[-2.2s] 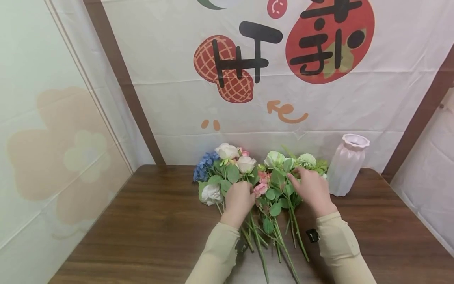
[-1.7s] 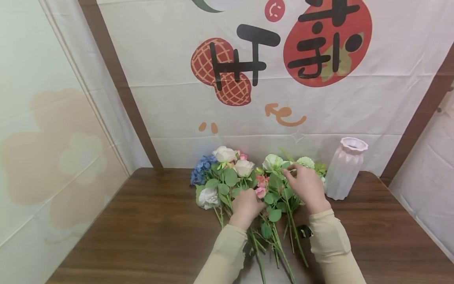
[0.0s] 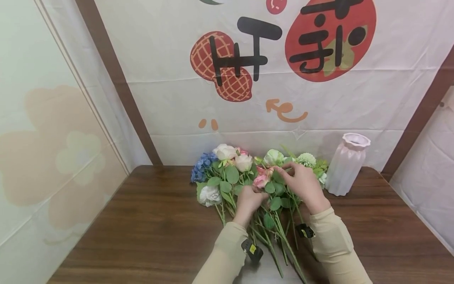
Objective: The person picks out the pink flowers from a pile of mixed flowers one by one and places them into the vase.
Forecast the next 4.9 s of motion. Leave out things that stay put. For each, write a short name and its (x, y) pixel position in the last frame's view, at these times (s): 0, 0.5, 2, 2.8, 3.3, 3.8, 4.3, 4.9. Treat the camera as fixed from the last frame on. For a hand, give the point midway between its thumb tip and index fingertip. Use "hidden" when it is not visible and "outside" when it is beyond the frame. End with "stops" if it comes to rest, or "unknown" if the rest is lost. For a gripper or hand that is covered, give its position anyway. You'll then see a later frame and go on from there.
pink peony stem with two blooms and a bud: (269, 193) (267, 185) (256, 167) (249, 155) (243, 149) (225, 142) (231, 145) (244, 152)
left hand: (256, 198) (253, 184) (241, 163) (236, 155) (232, 151) (213, 146) (221, 147) (238, 154)
right hand: (268, 169) (271, 168) (269, 166) (251, 171) (250, 171) (252, 168) (266, 166) (259, 172)

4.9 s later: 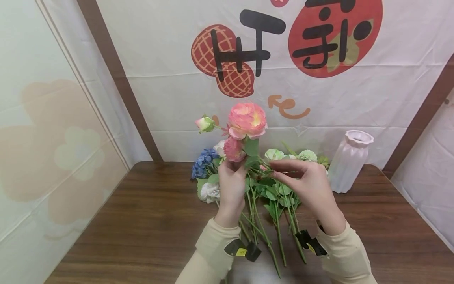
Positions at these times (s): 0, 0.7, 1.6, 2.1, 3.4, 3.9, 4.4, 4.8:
pink peony stem with two blooms and a bud: (246, 148) (253, 151) (275, 130) (303, 98) (340, 87) (350, 89) (357, 94) (359, 95)
left hand: (240, 151) (246, 153) (221, 166) (203, 169) (178, 179) (174, 185) (166, 184) (162, 186)
right hand: (261, 169) (262, 171) (283, 143) (304, 115) (330, 104) (338, 108) (345, 113) (347, 113)

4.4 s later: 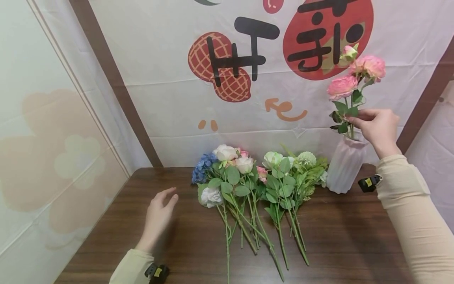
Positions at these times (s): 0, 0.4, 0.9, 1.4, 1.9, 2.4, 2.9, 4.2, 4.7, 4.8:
pink peony stem with two blooms and a bud: (353, 95) (354, 96) (359, 101) (360, 110) (359, 115) (359, 116) stops
left hand: (167, 190) (162, 192) (156, 194) (152, 194) (149, 196) (148, 196) (148, 196) (173, 185) (197, 178) (203, 177)
right hand: (341, 115) (343, 114) (350, 116) (350, 127) (350, 132) (355, 128) (354, 126) (368, 118) (334, 127) (326, 131)

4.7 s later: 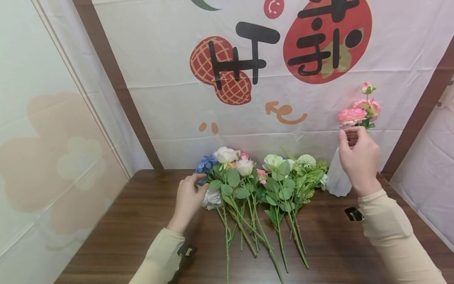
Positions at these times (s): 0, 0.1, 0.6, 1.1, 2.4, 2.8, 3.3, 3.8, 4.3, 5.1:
pink peony stem with two blooms and a bud: (257, 190) (257, 190) (257, 190) (257, 190) (259, 185) (261, 184) (259, 185) (258, 182) (258, 176) (253, 172)
left hand: (198, 179) (203, 179) (227, 176) (247, 175) (246, 186) (248, 184) (247, 184) (252, 182) (248, 172) (241, 167)
right hand: (333, 130) (326, 134) (303, 153) (288, 162) (288, 163) (291, 162) (291, 162) (290, 163) (290, 163) (285, 164)

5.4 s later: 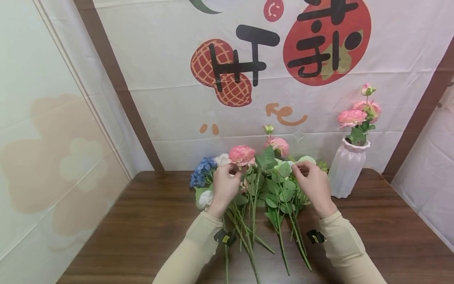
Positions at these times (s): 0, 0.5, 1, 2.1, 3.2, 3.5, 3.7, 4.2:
pink peony stem with two blooms and a bud: (260, 166) (264, 161) (264, 155) (265, 149) (270, 151) (272, 150) (274, 144) (286, 129)
left hand: (235, 171) (238, 169) (239, 163) (245, 155) (252, 159) (238, 165) (230, 170) (210, 176)
right hand: (283, 166) (276, 168) (271, 165) (257, 165) (264, 165) (268, 162) (272, 156) (285, 141)

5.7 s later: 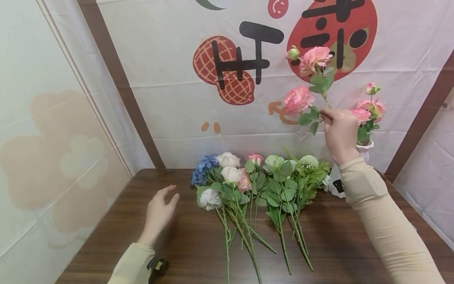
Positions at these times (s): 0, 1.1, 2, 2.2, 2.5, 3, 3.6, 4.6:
pink peony stem with two blooms and a bud: (317, 97) (349, 100) (359, 111) (362, 113) (365, 115) (362, 113) (370, 116) (375, 120)
left hand: (167, 189) (155, 190) (152, 191) (152, 191) (149, 192) (146, 196) (148, 201) (147, 201)
right hand: (312, 111) (333, 118) (338, 128) (340, 131) (342, 133) (340, 126) (345, 127) (346, 134)

